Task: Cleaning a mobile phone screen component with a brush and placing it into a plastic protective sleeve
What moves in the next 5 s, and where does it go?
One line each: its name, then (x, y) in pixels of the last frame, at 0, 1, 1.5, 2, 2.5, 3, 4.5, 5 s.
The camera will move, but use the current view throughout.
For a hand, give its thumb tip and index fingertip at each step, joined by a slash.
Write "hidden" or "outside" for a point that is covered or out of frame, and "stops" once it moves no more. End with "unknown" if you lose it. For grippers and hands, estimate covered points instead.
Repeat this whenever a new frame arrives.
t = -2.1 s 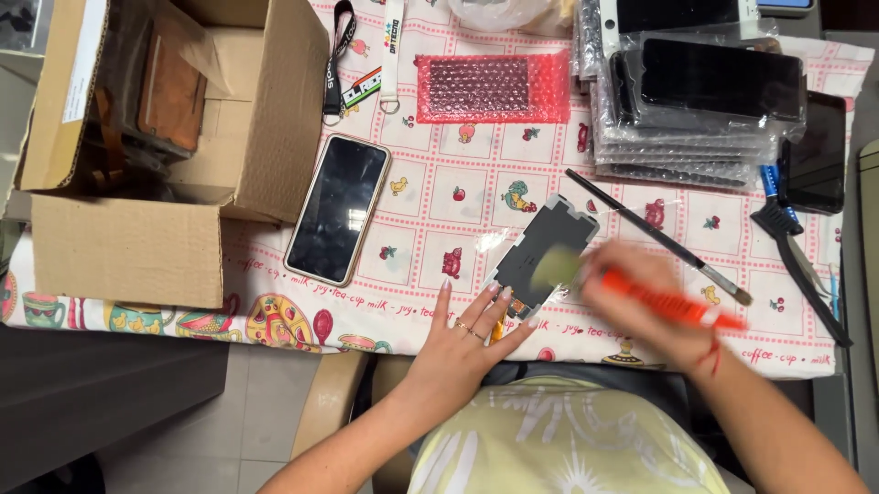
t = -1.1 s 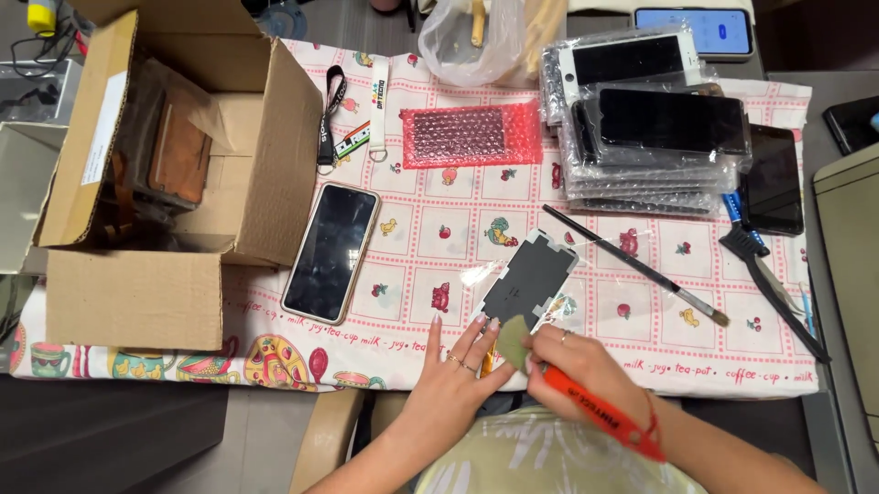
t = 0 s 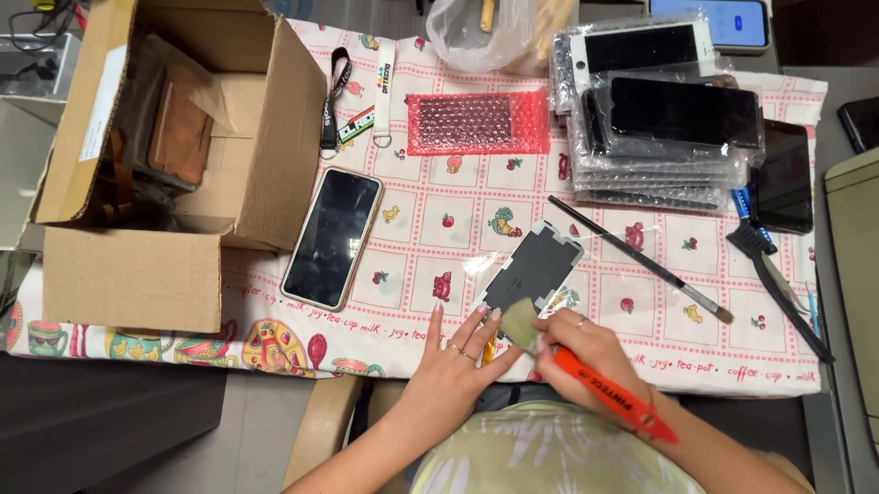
orange-handled paintbrush: (580, 373) (597, 285) (573, 331) (574, 305) (593, 267) (667, 277) (567, 324) (555, 333)
left hand: (472, 373)/(519, 349) (480, 370)/(520, 344) (483, 370)/(523, 341) (483, 370)/(519, 344) (483, 371)/(519, 345) (485, 368)/(519, 342) (485, 371)/(503, 336) (485, 373)/(499, 342)
right hand: (539, 345)/(548, 353) (569, 258)/(568, 255) (529, 311)/(531, 316) (537, 285)/(537, 289) (566, 241)/(569, 240) (634, 231)/(638, 238) (513, 292)/(515, 311) (499, 311)/(506, 324)

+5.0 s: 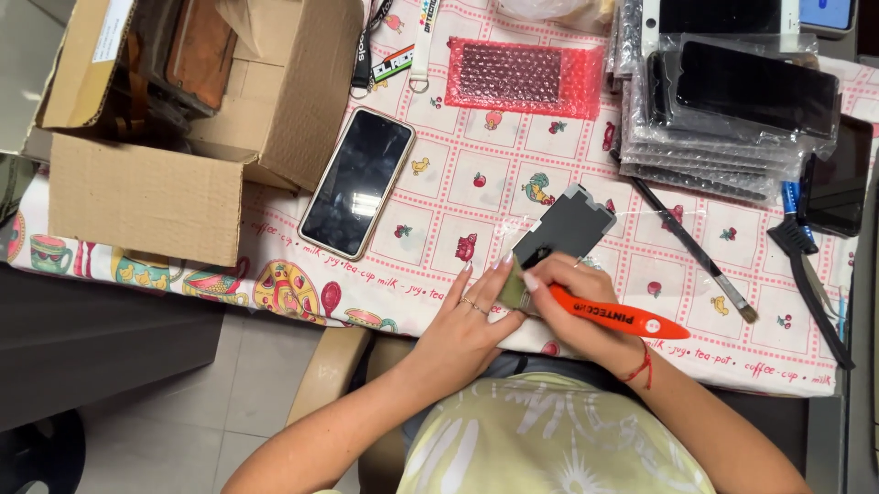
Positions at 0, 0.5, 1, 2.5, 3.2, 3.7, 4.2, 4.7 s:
orange-handled paintbrush: (588, 309) (598, 296) (622, 311) (657, 288) (730, 266) (624, 266) (638, 251) (640, 247)
left hand: (502, 341)/(523, 312) (502, 341)/(527, 308) (501, 341)/(530, 306) (504, 328)/(531, 303) (494, 323)/(524, 307) (497, 344)/(524, 313) (498, 346)/(530, 304) (502, 355)/(538, 293)
right hand: (530, 280)/(536, 294) (542, 272)/(547, 291) (569, 290)/(567, 306) (578, 293)/(586, 308) (644, 231)/(637, 252) (559, 256)/(559, 280) (592, 223)/(584, 232) (608, 218)/(609, 223)

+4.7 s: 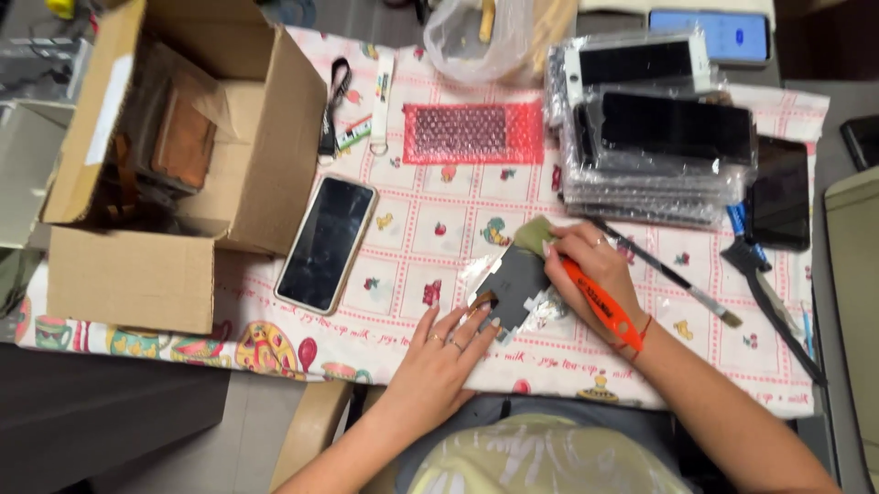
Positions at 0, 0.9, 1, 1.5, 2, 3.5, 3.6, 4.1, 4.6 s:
orange-handled paintbrush: (577, 279) (673, 272) (668, 272) (673, 293) stops
phone screen component with flex cable: (515, 281) (509, 316) (509, 328) (519, 308) (513, 325) (735, 252) (736, 252) (771, 247) (763, 245)
clear plastic sleeve: (519, 291) (540, 324) (540, 332) (571, 328) (571, 328) (524, 327) (529, 327) (530, 295) (485, 297)
left hand: (472, 392)/(496, 328) (485, 381)/(487, 367) (475, 386)/(485, 376) (476, 363)/(478, 336) (478, 355)/(471, 317) (569, 276)/(556, 254) (573, 275)/(559, 252) (461, 243)/(465, 197) (429, 318)/(453, 288)
right hand: (550, 253)/(553, 257) (655, 279)/(694, 274) (658, 273)/(699, 258) (516, 367)/(464, 345) (560, 320)/(535, 312) (772, 236)/(812, 224) (773, 236)/(816, 227) (816, 233)/(876, 234) (805, 229)/(843, 235)

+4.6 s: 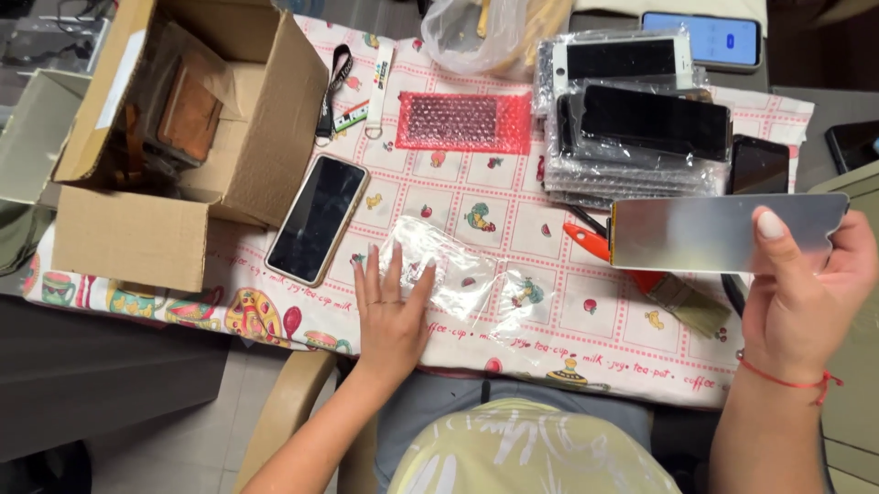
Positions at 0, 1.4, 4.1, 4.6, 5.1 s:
phone screen component with flex cable: (728, 233) (713, 231) hidden hidden (722, 187)
clear plastic sleeve: (464, 276) (464, 310) (549, 223) (565, 240) (549, 233)
left hand: (411, 296)/(434, 266) (536, 281)/(521, 268) (571, 214)/(554, 171) (570, 232)/(558, 184) (557, 228)/(539, 180)
right hand: (766, 217)/(803, 224) (754, 214)/(784, 210) unknown

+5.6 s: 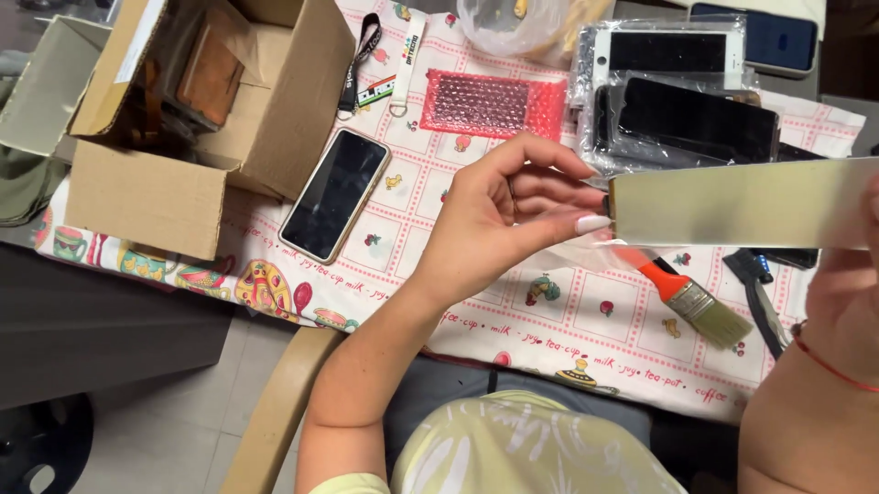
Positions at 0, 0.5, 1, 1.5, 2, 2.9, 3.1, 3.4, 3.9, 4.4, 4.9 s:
phone screen component with flex cable: (749, 204) (745, 195) (718, 190) (638, 193) (594, 193) (537, 271) (540, 261) (556, 243) (552, 225) (543, 235) (518, 252)
clear plastic sleeve: (584, 240) (573, 234) (570, 216) (579, 210) (588, 206) (610, 196) (594, 204) (603, 184) (599, 170) (592, 181) (538, 220)
left hand: (591, 224)/(581, 178) (586, 208)/(573, 172) (586, 203)/(576, 160) (599, 195)/(592, 157) (600, 187)/(587, 156) (572, 253)/(541, 132) (551, 238)/(543, 213) (549, 223)/(563, 215) (532, 201)/(537, 197) (520, 210)/(517, 211) (487, 225)/(492, 202)
right hand: outside (863, 194)/(861, 181) (825, 166)/(819, 165) (676, 179)/(694, 151) (693, 168)/(680, 126) (588, 233)/(582, 226) (600, 223)/(596, 210) (638, 194)/(612, 197) (618, 194)/(622, 179) (616, 213)/(664, 216) (562, 258)/(569, 236)

